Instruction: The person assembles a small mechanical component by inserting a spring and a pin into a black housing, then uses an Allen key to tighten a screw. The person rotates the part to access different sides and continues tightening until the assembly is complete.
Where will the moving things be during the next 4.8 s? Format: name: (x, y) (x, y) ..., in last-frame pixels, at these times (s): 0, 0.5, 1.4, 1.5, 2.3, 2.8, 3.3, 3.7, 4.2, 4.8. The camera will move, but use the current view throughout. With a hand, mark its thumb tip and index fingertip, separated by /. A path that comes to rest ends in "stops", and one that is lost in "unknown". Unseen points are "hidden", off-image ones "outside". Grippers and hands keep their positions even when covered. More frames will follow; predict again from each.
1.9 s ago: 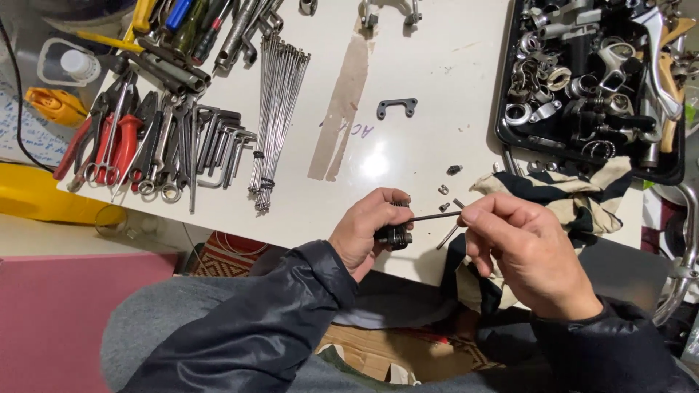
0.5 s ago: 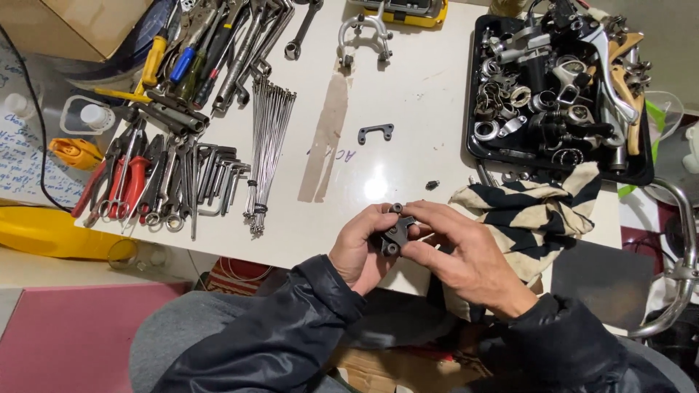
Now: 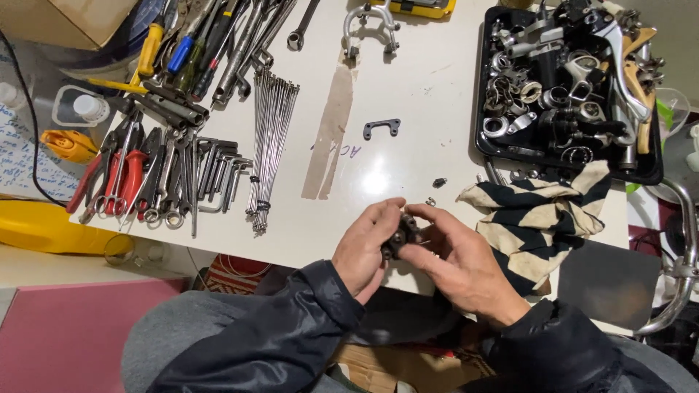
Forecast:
black brake caliper housing: (401, 234) (409, 232) (422, 240) (423, 242) (428, 238) (425, 236) (410, 236) (407, 232) (388, 222) (378, 207)
black and cream striped cloth: (535, 224) (535, 224) (535, 224) (535, 224) (535, 224) (535, 224) (535, 224) (535, 224) (541, 230) (519, 261)
left hand: (391, 204)/(401, 199) (407, 238)/(404, 202) (415, 265)/(422, 205) (417, 269)/(420, 206) (412, 252)/(420, 224) (410, 246)/(420, 227) (396, 222)/(423, 229) (384, 216)/(413, 223) (367, 204)/(393, 214) (357, 196)/(375, 195)
right hand: (402, 254)/(409, 209) (416, 265)/(409, 214) (429, 276)/(421, 218) (437, 277)/(421, 221) (448, 263)/(433, 219) (448, 255)/(429, 216) (424, 256)/(416, 220) (464, 224)/(457, 209) (459, 231)/(460, 225) (491, 216)/(494, 209)

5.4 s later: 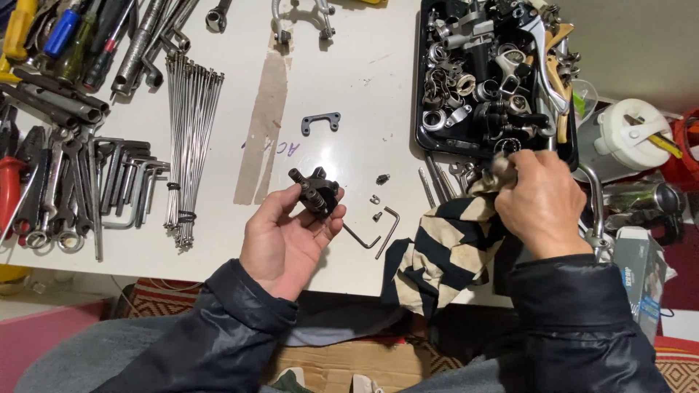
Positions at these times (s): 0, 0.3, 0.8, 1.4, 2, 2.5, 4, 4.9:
black brake caliper housing: (317, 193) (320, 197) (328, 195) (337, 197) (345, 208) (347, 215) (336, 217) (333, 223)
black and cream striped cloth: (450, 246) (450, 239) (458, 226) (446, 236) (439, 190) stops
orange-handled flat screwdriver: hidden hidden hidden (457, 186) (437, 191) (414, 218) (393, 229) (396, 231)
left hand: (292, 193)/(319, 184) (296, 187)/(316, 186) (299, 180)/(326, 186) (310, 191)/(344, 190) (317, 189)/(360, 190) (320, 183)/(365, 180) (370, 240)/(352, 186) (367, 249)/(340, 186)
right hand: (512, 181)/(513, 164) (448, 199)/(449, 188) (428, 208)/(435, 206) (459, 171)/(456, 137) (446, 195)/(426, 176) (424, 228)/(410, 217) (399, 242)/(381, 231) (408, 245)/(392, 233)

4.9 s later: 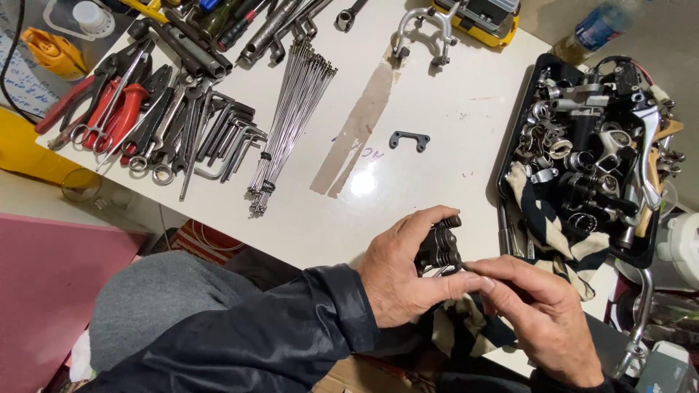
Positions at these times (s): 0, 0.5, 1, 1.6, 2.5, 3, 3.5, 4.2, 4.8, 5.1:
black brake caliper housing: (439, 248) (438, 252) (422, 243) (425, 245) (428, 248) (439, 246) (442, 236) (435, 232) (430, 235) (393, 215)
orange-handled flat screwdriver: (476, 273) (491, 278) (502, 272) (506, 281) (493, 278) (502, 281) (512, 280) (517, 277) (505, 274) (530, 254)
left hand: (472, 285)/(454, 215) (467, 289)/(457, 223) (453, 262)/(439, 216) (461, 281)/(449, 227) (463, 295)/(449, 221) (468, 272)/(444, 202) (444, 251)/(451, 200) (441, 254)/(433, 217) (433, 248)/(435, 224) (397, 225)/(397, 204)
right hand: (486, 291)/(471, 273) (489, 291)/(472, 272) (493, 289)/(478, 271) (481, 289)/(463, 280) (498, 293)/(481, 280) (500, 289)/(478, 266) (505, 289)/(486, 267) (490, 287)/(479, 267) (479, 290)/(470, 265) (514, 267)/(514, 246)

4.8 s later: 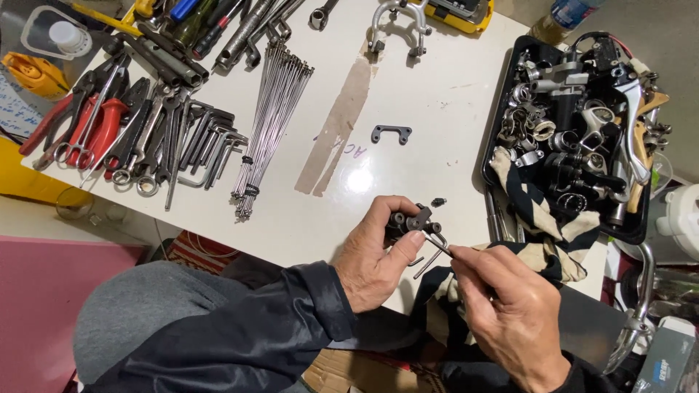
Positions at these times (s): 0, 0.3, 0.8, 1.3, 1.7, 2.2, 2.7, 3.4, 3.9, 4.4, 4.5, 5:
black brake caliper housing: (411, 224) (376, 207) (363, 207) (362, 214) (366, 218) (393, 222) (398, 237) (398, 244) (396, 245) (400, 243) (400, 244) (405, 232)
orange-handled flat screwdriver: (452, 254) (492, 233) (489, 220) (476, 230) stops
left hand: (414, 237)/(415, 213) (379, 217)/(380, 196) (370, 217)/(360, 193) (371, 225)/(369, 194) (372, 236)/(365, 189) (394, 234)/(396, 192) (421, 260)/(417, 203) (421, 264)/(427, 220) (423, 268)/(427, 223) (425, 267)/(424, 229) (426, 270)/(427, 228) (414, 249)/(421, 196)
right hand: (462, 275)/(452, 251) (498, 250)/(497, 229) (483, 233)/(492, 221) (421, 253)/(427, 237) (398, 237)/(387, 207) (411, 241)/(408, 226) (407, 278)/(413, 217) (414, 277)/(415, 234) (415, 274)/(415, 233) (418, 275)/(418, 232) (419, 276)/(419, 231) (413, 260)/(421, 224)

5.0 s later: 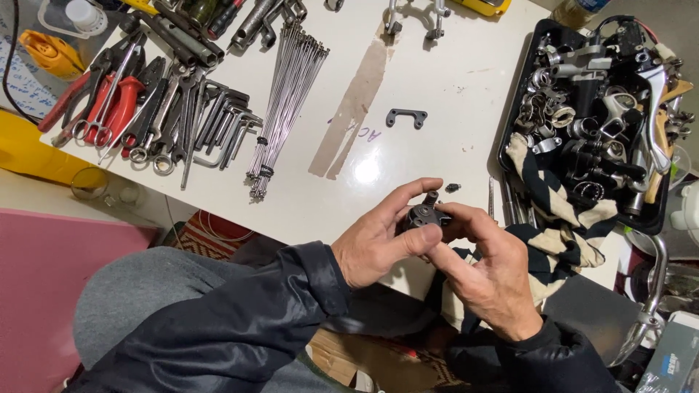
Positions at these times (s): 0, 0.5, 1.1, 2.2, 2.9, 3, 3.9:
black brake caliper housing: (422, 217) (412, 219) (413, 225) (415, 223) (396, 209) (395, 209) (400, 211)
left hand: (431, 233)/(439, 182) (390, 178)/(431, 189) (400, 186)/(442, 202) (400, 188)/(441, 199) (376, 161)/(398, 189) (377, 161)/(396, 192) (391, 158)/(405, 191)
right hand: (428, 246)/(437, 211) (419, 249)/(427, 207) (415, 255)/(433, 218) (418, 253)/(438, 218) (458, 249)/(454, 244) (456, 245)/(452, 241) (496, 223)/(506, 233)

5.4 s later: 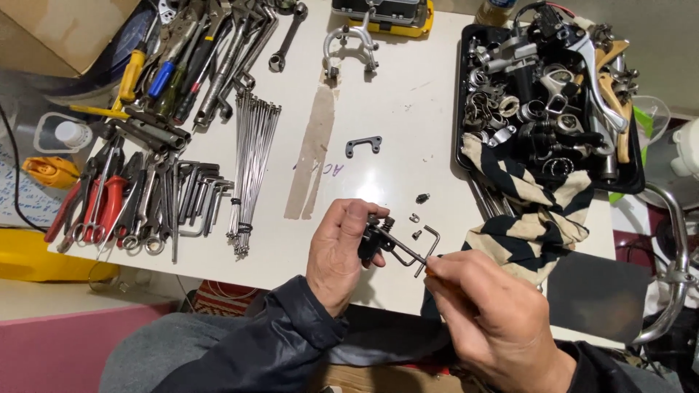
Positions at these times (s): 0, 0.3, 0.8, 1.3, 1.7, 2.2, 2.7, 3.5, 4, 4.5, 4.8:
black brake caliper housing: (372, 239) (370, 240) (371, 239) (368, 235) (370, 238) (353, 229) (357, 235) (357, 235) (358, 238) (363, 234) (367, 232)
orange-handled flat screwdriver: (425, 263) (425, 263) (422, 263) (414, 257) (417, 262) (428, 266) (424, 266) (416, 267) (418, 267) (412, 266) (411, 262)
left hand: (358, 208)/(377, 213) (344, 206)/(376, 213) (350, 207)/(375, 214) (339, 202)/(375, 213) (351, 203)/(374, 216) (322, 186)/(358, 205) (331, 190)/(366, 211) (331, 191)/(364, 215) (341, 201)/(361, 213) (349, 204)/(364, 211) (354, 207)/(371, 209)
right hand: (433, 289)/(431, 271) (433, 288)/(427, 272) (427, 286)/(416, 262) (424, 286)/(412, 259) (425, 285)/(410, 261) (439, 291)/(427, 268) (435, 290)/(422, 270) (428, 295)/(416, 269) (428, 290)/(418, 271) (418, 294)/(413, 272) (419, 289)/(410, 264)

